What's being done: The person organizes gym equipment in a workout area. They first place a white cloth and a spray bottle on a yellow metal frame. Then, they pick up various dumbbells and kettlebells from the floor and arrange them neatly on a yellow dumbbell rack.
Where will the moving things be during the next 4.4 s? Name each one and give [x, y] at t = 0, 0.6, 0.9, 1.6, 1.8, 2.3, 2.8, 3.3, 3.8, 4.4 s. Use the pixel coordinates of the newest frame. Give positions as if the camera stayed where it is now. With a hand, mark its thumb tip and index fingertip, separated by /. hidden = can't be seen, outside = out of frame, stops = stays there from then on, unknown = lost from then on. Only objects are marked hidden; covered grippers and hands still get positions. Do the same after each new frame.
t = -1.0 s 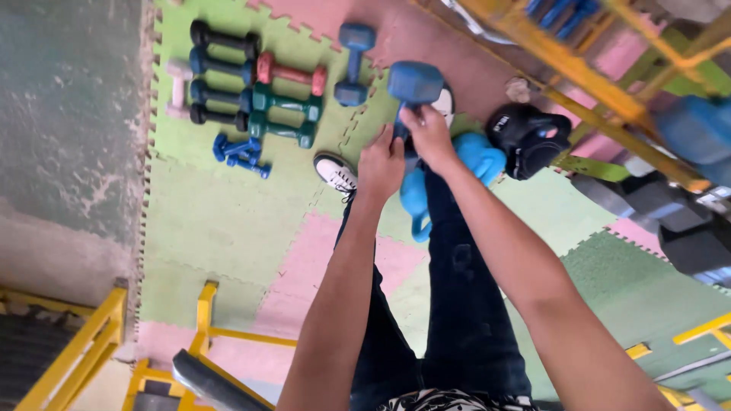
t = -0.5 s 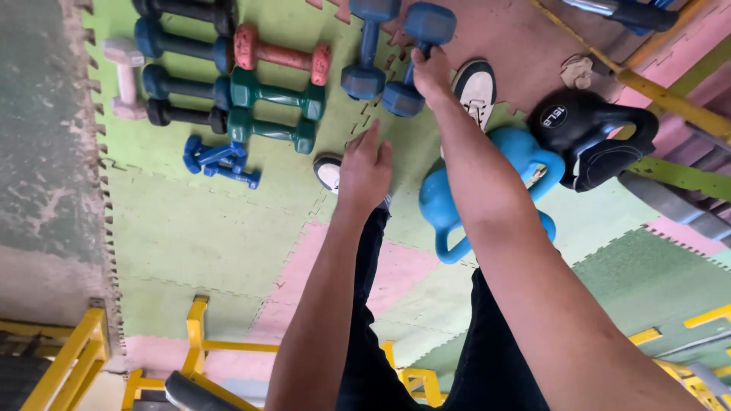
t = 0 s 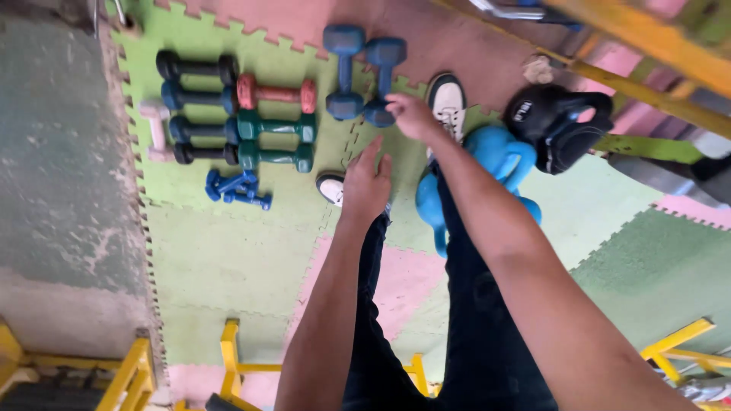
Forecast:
teal-blue dumbbell: outside outside outside outside outside [371, 188] [345, 150] [334, 149] stops
left hand: [389, 159]/[381, 136] [597, 156]/[589, 130] outside outside [720, 185]/outside [375, 234]/[363, 217] [335, 224]/[329, 212] [347, 220]/[341, 206] [420, 181]/[413, 157] outside
right hand: [395, 105]/[386, 93] [602, 169]/[599, 154] outside outside [703, 153]/[707, 122] [367, 189]/[374, 184] [338, 145]/[347, 146] [348, 165]/[340, 150] [484, 169]/[469, 160] outside

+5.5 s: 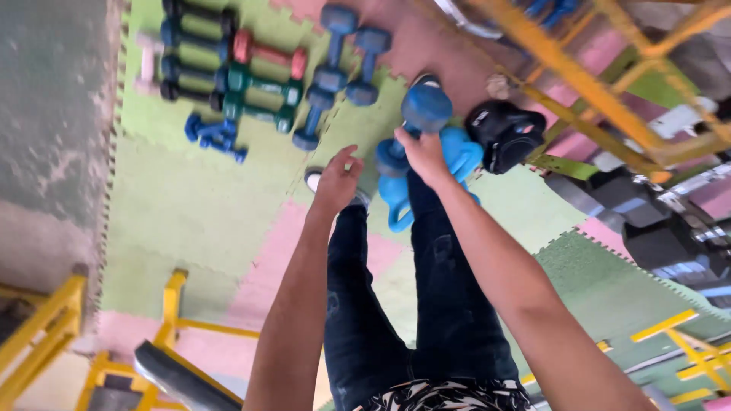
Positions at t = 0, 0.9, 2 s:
teal-blue dumbbell: [410, 132] [350, 125] [283, 189]
left hand: [360, 165]/[355, 149] [313, 176]/[310, 166] [301, 201]/[295, 189]
right hand: [397, 129]/[403, 123] [349, 129]/[354, 122] [324, 131]/[314, 125]

